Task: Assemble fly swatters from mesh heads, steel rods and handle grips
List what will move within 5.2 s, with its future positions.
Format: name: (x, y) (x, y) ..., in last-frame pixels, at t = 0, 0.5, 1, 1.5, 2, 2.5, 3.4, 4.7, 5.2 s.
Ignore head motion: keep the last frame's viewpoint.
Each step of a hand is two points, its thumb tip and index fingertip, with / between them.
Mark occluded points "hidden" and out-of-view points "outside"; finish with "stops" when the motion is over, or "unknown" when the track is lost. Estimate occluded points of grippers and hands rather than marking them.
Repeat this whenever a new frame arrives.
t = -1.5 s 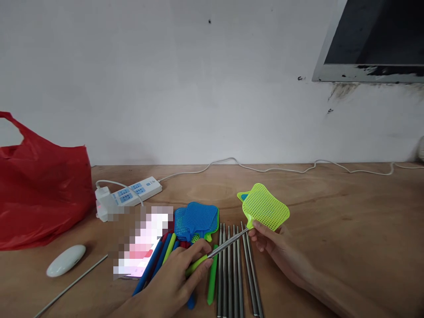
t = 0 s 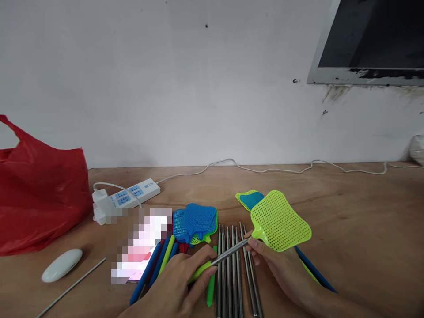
steel rod with lime handle grip: (215, 261) (200, 265) (208, 254) (222, 257) (285, 240) (281, 253) (278, 250) stops
lime mesh swatter head: (280, 221) (280, 212) (288, 207) (281, 217) (261, 175) (246, 198) (239, 204) stops
blue handle grip: (188, 294) (188, 294) (188, 294) (188, 294) (188, 294) (188, 294) (180, 310) (203, 258) (205, 262)
steel rod: (255, 280) (255, 280) (255, 280) (255, 280) (255, 280) (255, 280) (253, 278) (272, 250) (244, 233)
left hand: (216, 270)/(216, 278) (194, 280)/(198, 276) (185, 274)/(194, 275) (211, 273)/(216, 278) (207, 253)/(205, 262) (191, 247)/(185, 258) (195, 277)/(182, 296) (203, 265)/(204, 263) (207, 268)/(202, 273)
right hand: (251, 237)/(246, 236) (263, 219)/(253, 226) (272, 213)/(270, 217) (260, 226)/(247, 231) (267, 198)/(266, 210) (260, 219)/(260, 221) (253, 254)/(251, 252) (267, 223)/(269, 206) (259, 220)/(257, 220)

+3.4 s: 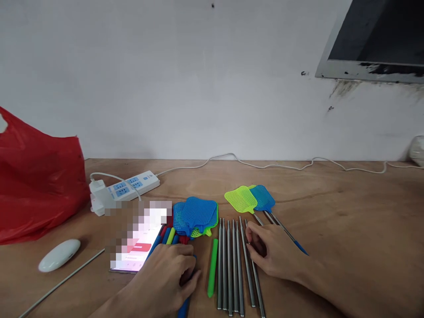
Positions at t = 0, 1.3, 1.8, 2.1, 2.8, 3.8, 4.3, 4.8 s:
blue handle grip: (184, 306) (207, 253) (209, 257) (208, 256) (212, 268) (267, 260) (258, 243) (273, 233)
steel rod: (256, 272) (277, 244) (249, 227) (248, 228) (249, 253) (275, 212) (282, 206) (300, 203)
blue mesh swatter head: (198, 213) (198, 213) (198, 213) (198, 213) (198, 213) (194, 215) (192, 215) (202, 223)
left hand: (195, 269)/(182, 287) (204, 258)/(204, 256) (208, 261)/(202, 265) (207, 259)/(200, 265) (216, 275)/(200, 281) (191, 237)/(195, 224) (182, 232)/(192, 224) (188, 237)/(184, 234)
right hand: (253, 248)/(252, 246) (270, 218)/(271, 201) (262, 215)/(259, 214) (260, 218)/(255, 217) (246, 263)/(236, 254) (268, 203)/(268, 213) (274, 200)/(274, 212) (293, 196)/(288, 205)

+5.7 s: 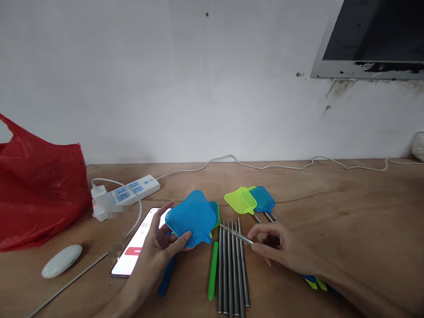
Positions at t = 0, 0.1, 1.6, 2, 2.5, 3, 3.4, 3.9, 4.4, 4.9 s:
blue handle grip: (307, 277) (309, 280) (301, 293) (302, 289) (305, 297) (348, 301) (352, 307) (344, 308) (316, 307) (287, 282)
steel rod: (238, 235) (237, 245) (234, 247) (236, 245) (235, 254) (244, 253) (245, 251) (243, 248) (249, 235) (264, 227)
blue mesh swatter head: (191, 218) (191, 218) (194, 223) (196, 219) (185, 220) (167, 213) (187, 221) (184, 214) (214, 207) (259, 197)
left hand: (194, 230)/(176, 205) (194, 230)/(175, 203) (198, 236)/(179, 218) (202, 240)/(216, 227) (223, 246)/(233, 253) (205, 235)/(212, 242) (201, 219)/(203, 186) (190, 208)/(186, 214) (194, 209)/(195, 196) (184, 217)/(186, 221)
right hand: (249, 245)/(250, 247) (249, 255)/(250, 257) (240, 256)/(240, 256) (240, 256)/(241, 254) (237, 266)/(239, 260) (266, 274)/(270, 272) (269, 273)/(271, 272) (264, 270)/(267, 272) (251, 242)/(250, 240) (267, 224)/(265, 224)

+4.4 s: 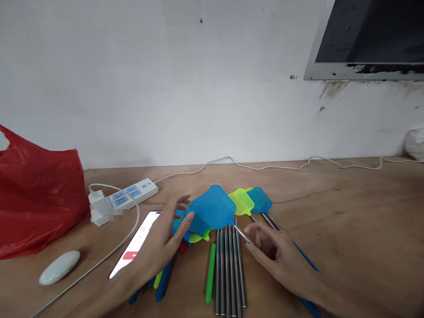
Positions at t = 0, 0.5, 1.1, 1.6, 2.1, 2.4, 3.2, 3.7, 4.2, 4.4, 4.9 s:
blue handle grip: (308, 306) (280, 282) (247, 273) (289, 286) stops
steel rod: (244, 237) (260, 229) (260, 222) (252, 236) stops
blue mesh swatter head: (211, 209) (255, 199) (265, 201) (231, 211) stops
blue handle grip: (164, 281) (164, 281) (164, 281) (164, 281) (172, 282) (183, 289) (187, 272) (192, 268) (191, 269) (191, 271) (195, 272)
steel rod: hidden (242, 265) (242, 265) (242, 265) (245, 269) (261, 279) (257, 227) (255, 241) (246, 235) (247, 237) (246, 240)
left hand: (191, 212)/(192, 199) (182, 220)/(184, 224) (175, 222)/(173, 229) (181, 230)/(170, 244) (185, 248)/(173, 263) (188, 256)/(181, 271) (199, 267)/(184, 282) (207, 269)/(196, 271) (207, 269)/(196, 269) (207, 272)/(195, 272) (208, 276)/(198, 273)
right hand: (248, 244)/(247, 241) (265, 225)/(263, 225) (247, 240)/(249, 247) (247, 239)/(255, 249) (242, 255)/(245, 262) (247, 253)/(249, 256) (255, 215)/(258, 203) (266, 207)/(259, 222) (264, 217)/(259, 225) (264, 219)/(260, 227) (260, 224)/(257, 231)

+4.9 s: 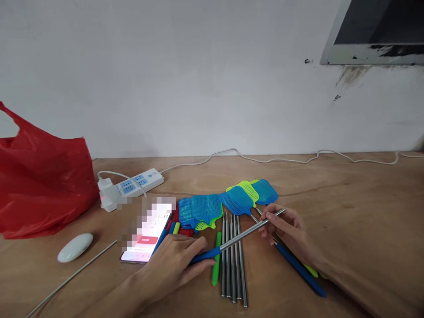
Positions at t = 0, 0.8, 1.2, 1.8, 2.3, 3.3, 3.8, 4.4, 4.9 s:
blue handle grip: (205, 255) (220, 250) (229, 252) (265, 248) (266, 255) (281, 269) (280, 270) (302, 275) (310, 282)
steel rod: (252, 229) (256, 225) (262, 221) (279, 205) (276, 207) (258, 215) (257, 217) (245, 228) (243, 234)
blue mesh swatter head: (206, 208) (206, 208) (206, 208) (206, 208) (207, 208) (205, 226) (205, 229) (202, 222) (204, 224)
green handle grip: (217, 261) (217, 261) (217, 261) (206, 249) (197, 239) (185, 250) stops
left hand: (214, 261)/(204, 258) (210, 261)/(217, 256) (218, 265)/(223, 255) (210, 250)/(208, 258) (204, 235)/(209, 215) (196, 245)/(205, 228) (199, 251)/(204, 230) (204, 238)/(201, 214) (207, 238)/(200, 213)
right hand: (268, 213)/(264, 220) (271, 212)/(266, 218) (266, 219)/(257, 218) (278, 198)/(275, 207) (272, 200)/(271, 213) (256, 216)/(246, 213) (254, 217)/(247, 214) (251, 232)/(242, 233) unknown

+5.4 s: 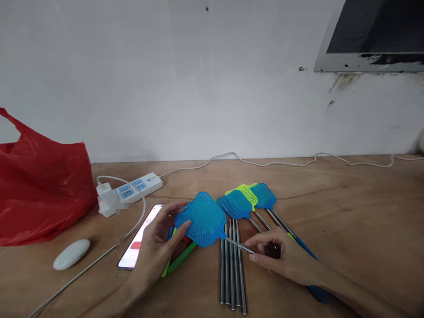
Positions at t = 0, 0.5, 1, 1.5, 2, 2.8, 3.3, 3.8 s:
blue handle grip: (318, 294) (318, 294) (293, 285) (218, 242) (205, 243) (189, 258) (196, 258) (169, 268)
steel rod: (240, 246) (244, 246) (261, 231) (255, 227) (243, 225) (233, 234) (233, 237) (227, 236)
blue mesh swatter head: (201, 219) (205, 222) (230, 186) (303, 208) (286, 207) (287, 208) (282, 212) (292, 203)
left hand: (189, 219)/(188, 205) (197, 228)/(196, 204) (184, 215)/(177, 188) (210, 249)/(214, 242) (206, 245)/(208, 242) (201, 258)/(207, 244) (206, 258)/(216, 246) (182, 265)/(186, 253)
right hand: (248, 256)/(243, 254) (249, 254)/(243, 251) (256, 224)/(250, 229) (268, 208)/(254, 224) (269, 206)/(257, 209) (267, 214)/(257, 221) (264, 215)/(254, 224) (272, 208)/(260, 218)

